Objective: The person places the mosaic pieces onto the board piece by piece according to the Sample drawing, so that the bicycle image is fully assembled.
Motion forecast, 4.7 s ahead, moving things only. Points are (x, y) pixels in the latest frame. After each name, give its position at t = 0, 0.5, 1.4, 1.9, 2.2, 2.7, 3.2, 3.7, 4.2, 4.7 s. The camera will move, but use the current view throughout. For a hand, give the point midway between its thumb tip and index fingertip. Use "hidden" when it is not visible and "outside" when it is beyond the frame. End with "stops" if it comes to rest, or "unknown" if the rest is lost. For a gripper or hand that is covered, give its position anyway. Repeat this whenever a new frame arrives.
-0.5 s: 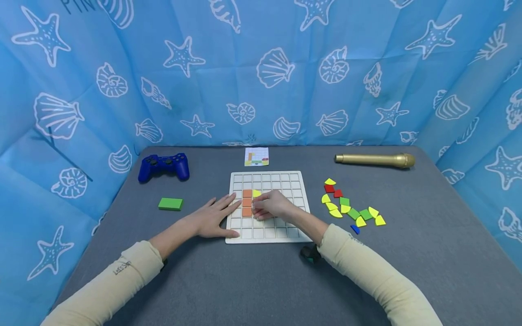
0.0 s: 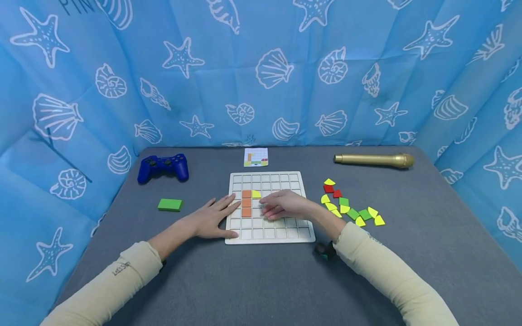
yellow quarter-circle mosaic piece: (337, 214) (337, 214) (337, 214) (337, 214) (331, 216) (328, 218) (329, 216) (318, 207) (297, 207) (266, 213)
right hand: (267, 202) (304, 188) (344, 196) (341, 200) (338, 204) (332, 214) (332, 214) (320, 209) (298, 208) (270, 212)

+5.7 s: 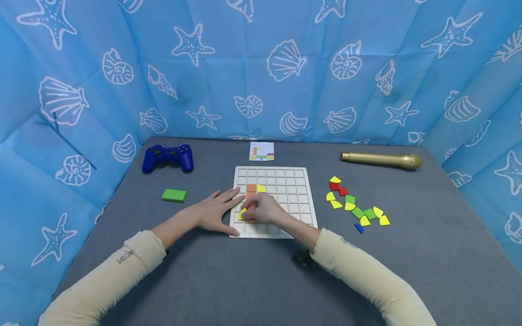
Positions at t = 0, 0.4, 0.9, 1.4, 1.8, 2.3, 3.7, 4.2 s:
right hand: (247, 214) (247, 214) (246, 210) (246, 201) (243, 202) (241, 205) (287, 188) (330, 184)

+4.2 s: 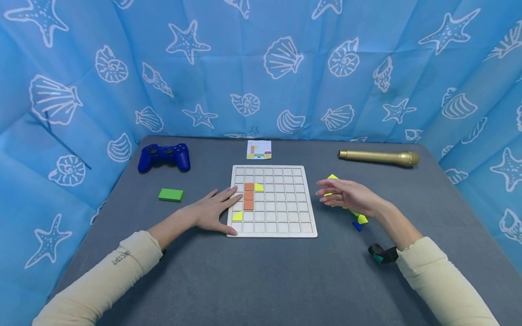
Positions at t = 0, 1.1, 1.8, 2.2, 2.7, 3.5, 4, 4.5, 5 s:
yellow quarter-circle mosaic piece: (382, 219) (382, 219) (382, 219) (382, 222) (382, 223) (389, 216) (369, 211) (333, 210) (300, 214)
right hand: (328, 183) (388, 193) (385, 199) (386, 207) (382, 217) (387, 213) (371, 206) (334, 209) (305, 213)

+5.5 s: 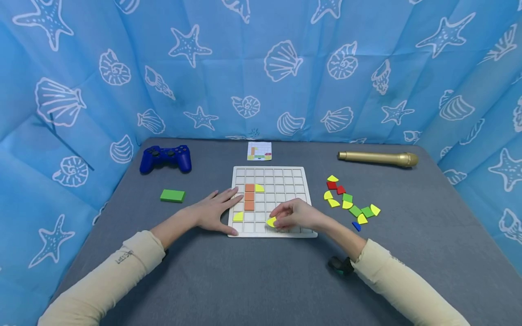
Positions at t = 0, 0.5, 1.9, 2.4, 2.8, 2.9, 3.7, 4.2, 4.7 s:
yellow quarter-circle mosaic piece: (272, 222) (251, 225) (239, 227) stops
right hand: (279, 222) (257, 225) (244, 222) (246, 220) (241, 221) (242, 221) (260, 212) (303, 198) (347, 192)

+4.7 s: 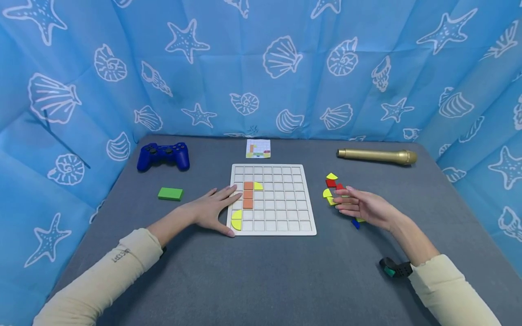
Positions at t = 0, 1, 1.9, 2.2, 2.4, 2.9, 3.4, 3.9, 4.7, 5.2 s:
yellow quarter-circle mosaic piece: (361, 217) (361, 217) (357, 218) (356, 217) (356, 218) (360, 218) (351, 210) (328, 206) (282, 208) (263, 212)
right hand: (347, 190) (375, 201) (363, 215) (359, 215) (358, 214) (360, 215) (355, 210) (331, 205) (288, 208) (267, 211)

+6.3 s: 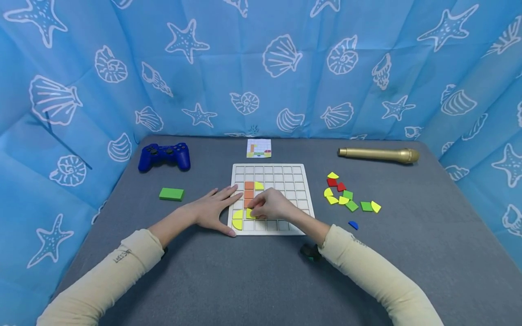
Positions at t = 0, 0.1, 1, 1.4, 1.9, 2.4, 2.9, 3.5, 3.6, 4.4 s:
right hand: (254, 212) (254, 211) (258, 207) (276, 204) (310, 198) (347, 189) (377, 189) (384, 199) (382, 202) (381, 204)

